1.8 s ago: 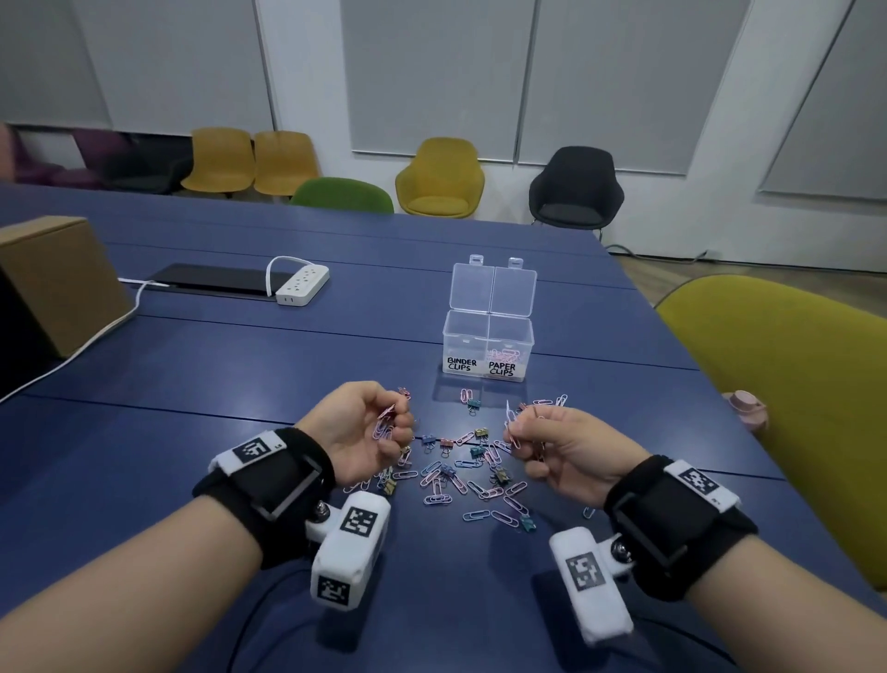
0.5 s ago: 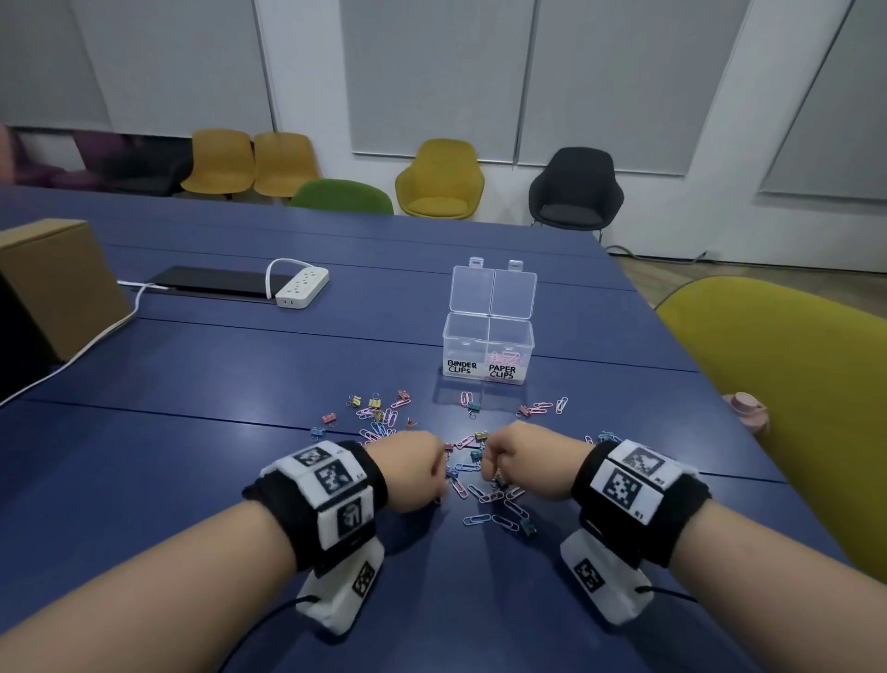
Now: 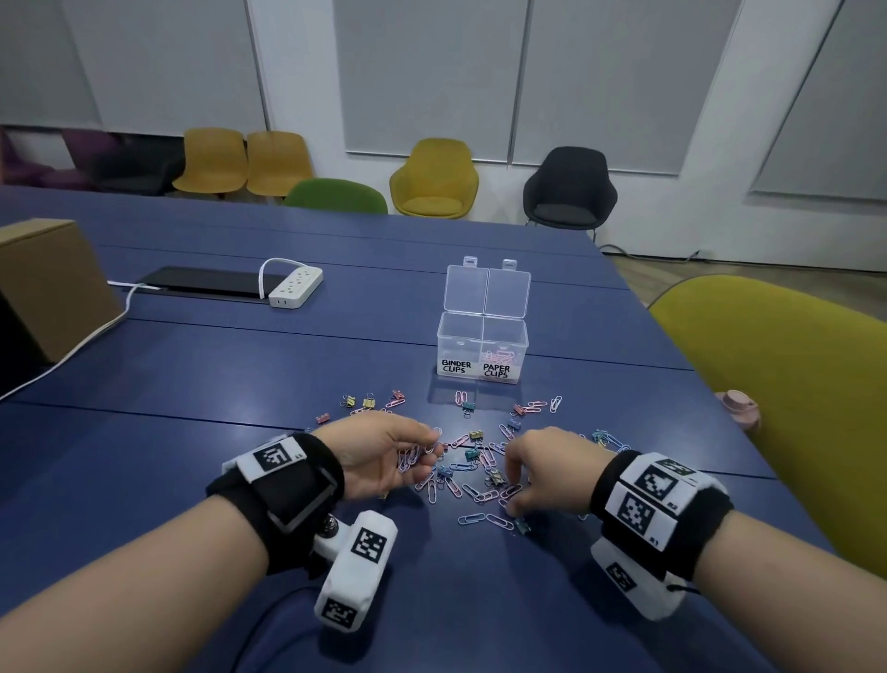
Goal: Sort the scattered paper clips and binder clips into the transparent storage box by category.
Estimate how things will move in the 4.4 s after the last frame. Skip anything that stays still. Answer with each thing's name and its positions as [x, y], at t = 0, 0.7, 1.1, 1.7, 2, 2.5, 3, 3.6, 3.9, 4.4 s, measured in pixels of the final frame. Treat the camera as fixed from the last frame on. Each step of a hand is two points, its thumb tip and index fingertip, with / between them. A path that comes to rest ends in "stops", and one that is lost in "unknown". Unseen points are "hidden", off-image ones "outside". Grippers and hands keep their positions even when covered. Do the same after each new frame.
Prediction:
bunch of pink and blue paper clips: [409, 457] [417, 451] [457, 345] hidden hidden hidden hidden hidden hidden hidden
left hand: [440, 438]/[437, 442] [441, 448]/[443, 453] [478, 318]/[476, 337] [455, 249]/[486, 292] [417, 310]/[419, 330] [350, 410]/[362, 404] [343, 413]/[354, 413] [361, 408]/[363, 403] [363, 414]/[363, 403] [357, 408]/[361, 394]
right hand: [503, 508]/[510, 480] [518, 490]/[528, 496] [548, 382]/[563, 382] [515, 254]/[515, 275] [513, 261]/[498, 292] [417, 382]/[403, 388] [404, 404]/[383, 409] [389, 414]/[387, 412] [402, 415]/[403, 414] [419, 418]/[415, 423]

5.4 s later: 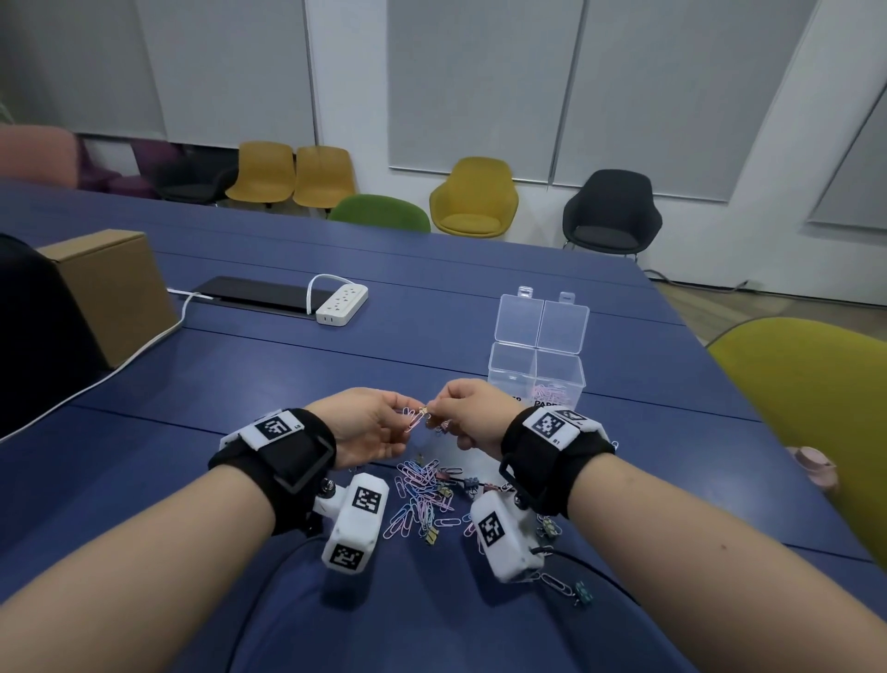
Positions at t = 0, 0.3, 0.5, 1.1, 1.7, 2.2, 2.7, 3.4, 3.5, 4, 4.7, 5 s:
bunch of pink and blue paper clips: [414, 418] [393, 417] [376, 423] hidden hidden hidden hidden [395, 423] [394, 435] [396, 440] [399, 447] [401, 450]
small bunch of pink paper clips: hidden hidden hidden hidden hidden hidden hidden [509, 430] hidden hidden hidden [550, 456]
left hand: [413, 425]/[426, 414] [386, 420]/[404, 410] [383, 403]/[387, 406] [412, 476]/[408, 465] [399, 442]/[398, 442] [408, 474]/[412, 456] [409, 463]/[403, 460] [396, 403]/[407, 405] [406, 401]/[406, 416] [412, 524]/[395, 508] [392, 509]/[376, 510] [407, 441]/[404, 441]
right hand: [428, 409]/[437, 415] [461, 425]/[471, 432] [465, 424]/[472, 432] [448, 479]/[451, 468] [464, 432]/[460, 443] [442, 460]/[431, 450] [457, 451]/[459, 456] [493, 410]/[507, 419] [484, 421]/[500, 429] [469, 530]/[461, 500] [473, 497]/[477, 497] [521, 449]/[530, 443]

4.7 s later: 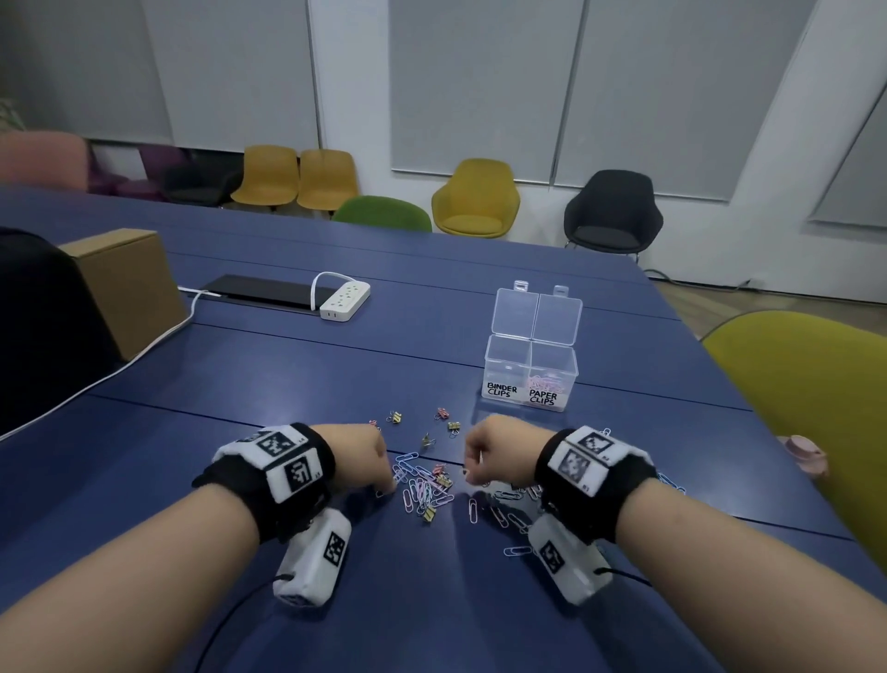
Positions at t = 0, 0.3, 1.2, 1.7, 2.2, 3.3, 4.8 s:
bunch of pink and blue paper clips: [398, 429] [400, 432] [542, 340] hidden hidden hidden hidden
left hand: [392, 488]/[377, 489] [406, 424]/[402, 422] [545, 287]/[565, 323] [514, 288]/[537, 323] [418, 425]/[426, 424] [406, 472]/[411, 457] [417, 501]/[400, 495]
right hand: [469, 477]/[472, 477] [514, 431]/[522, 425] [593, 315]/[613, 333] [558, 293]/[552, 319] [518, 387]/[516, 394] [497, 444]/[504, 438] [500, 509]/[510, 495]

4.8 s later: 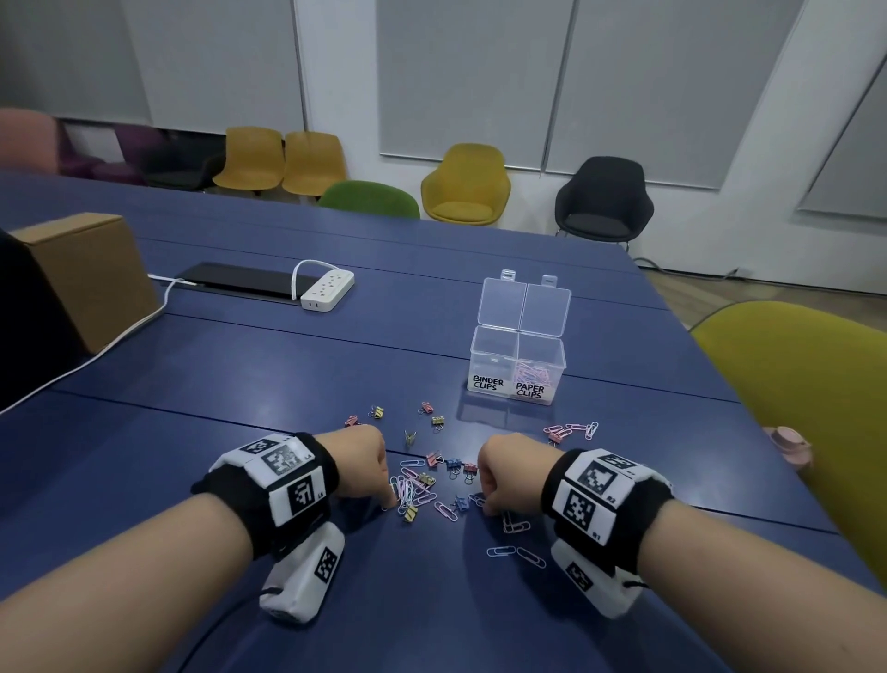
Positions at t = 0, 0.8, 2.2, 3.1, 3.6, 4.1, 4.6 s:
left hand: [398, 501]/[381, 494] [390, 415]/[384, 417] [492, 334]/[497, 345] [409, 487]/[416, 476] [412, 467]/[412, 464] [395, 445]/[388, 439] [403, 506]/[406, 466]
right hand: [484, 507]/[495, 492] [522, 413]/[533, 410] [547, 332]/[545, 328] [521, 516]/[504, 516] [529, 517]/[519, 519] [539, 491]/[525, 483] [539, 568]/[538, 567]

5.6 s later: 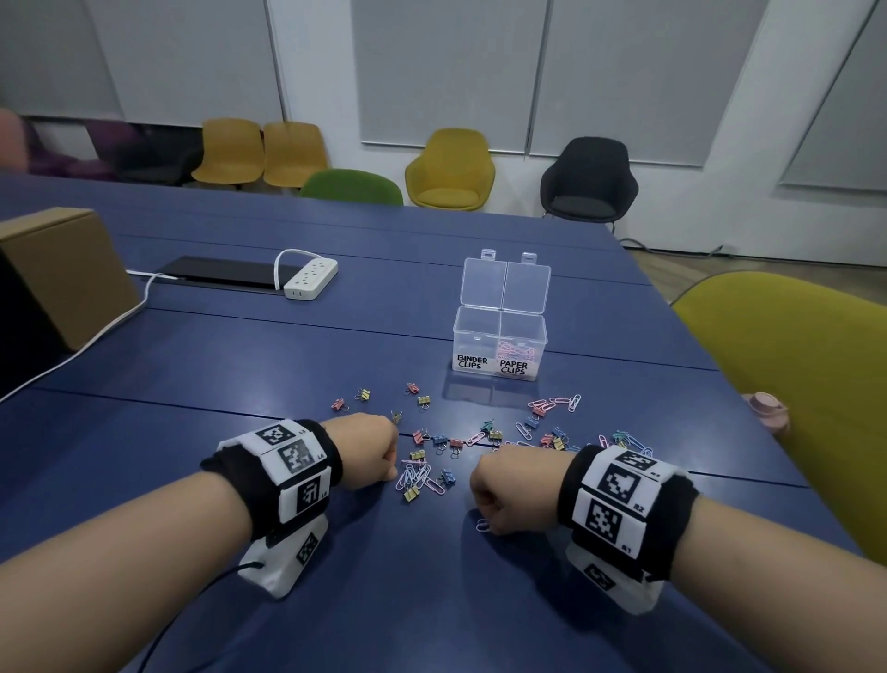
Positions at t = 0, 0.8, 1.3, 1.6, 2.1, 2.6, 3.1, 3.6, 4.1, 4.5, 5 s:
few pink and blue paper clips: hidden [564, 414] [549, 291] hidden hidden hidden hidden hidden hidden hidden hidden
left hand: [396, 465]/[384, 468] [465, 348]/[477, 349] [501, 245]/[525, 292] [485, 323]/[488, 331] [405, 479]/[396, 464] [395, 462]/[387, 451] [390, 473]/[393, 463] [380, 399]/[378, 395] [414, 440]/[410, 438] [417, 452]/[419, 438] [420, 462]/[409, 461]
right hand: [491, 514]/[494, 515] [553, 409]/[539, 398] [560, 295]/[540, 286] [544, 301]/[530, 298] [434, 472]/[434, 465] [425, 473]/[414, 470] [445, 470]/[437, 467] [473, 428]/[459, 418] [468, 482]/[450, 480] [464, 476]/[452, 477] [483, 476]/[477, 479]

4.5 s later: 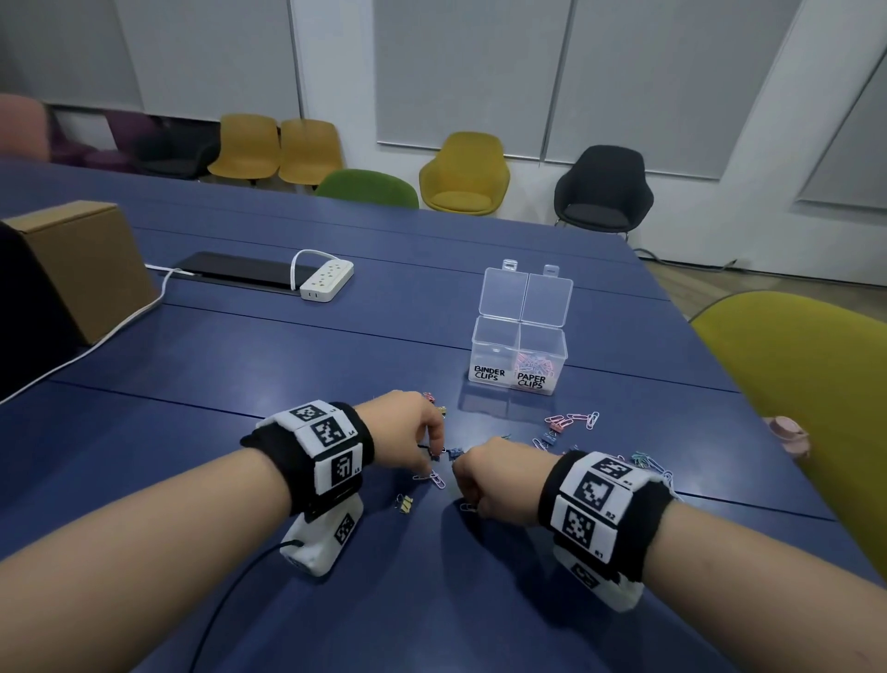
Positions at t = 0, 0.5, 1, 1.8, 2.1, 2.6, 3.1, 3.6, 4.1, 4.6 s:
bunch of pink and white paper clips: hidden hidden [450, 395] hidden hidden hidden [487, 386] [526, 326] hidden hidden
small bunch of pink paper clips: hidden hidden [653, 437] hidden hidden hidden [616, 442] hidden hidden hidden
left hand: [434, 466]/[437, 451] [436, 475]/[425, 473] [464, 386]/[454, 394] [527, 462]/[496, 443] [530, 479]/[509, 454] [518, 461]/[507, 453] [495, 378]/[484, 376] [538, 274]/[553, 316] [527, 306]/[527, 319] [524, 477]/[503, 455]
right hand: [482, 492]/[468, 492] [501, 494]/[496, 496] [635, 409]/[646, 420] [563, 491]/[583, 477] [568, 483]/[584, 478] [571, 478]/[584, 483] [595, 430]/[609, 428] [596, 365]/[587, 370] [548, 293]/[539, 311] [562, 427]/[564, 426]

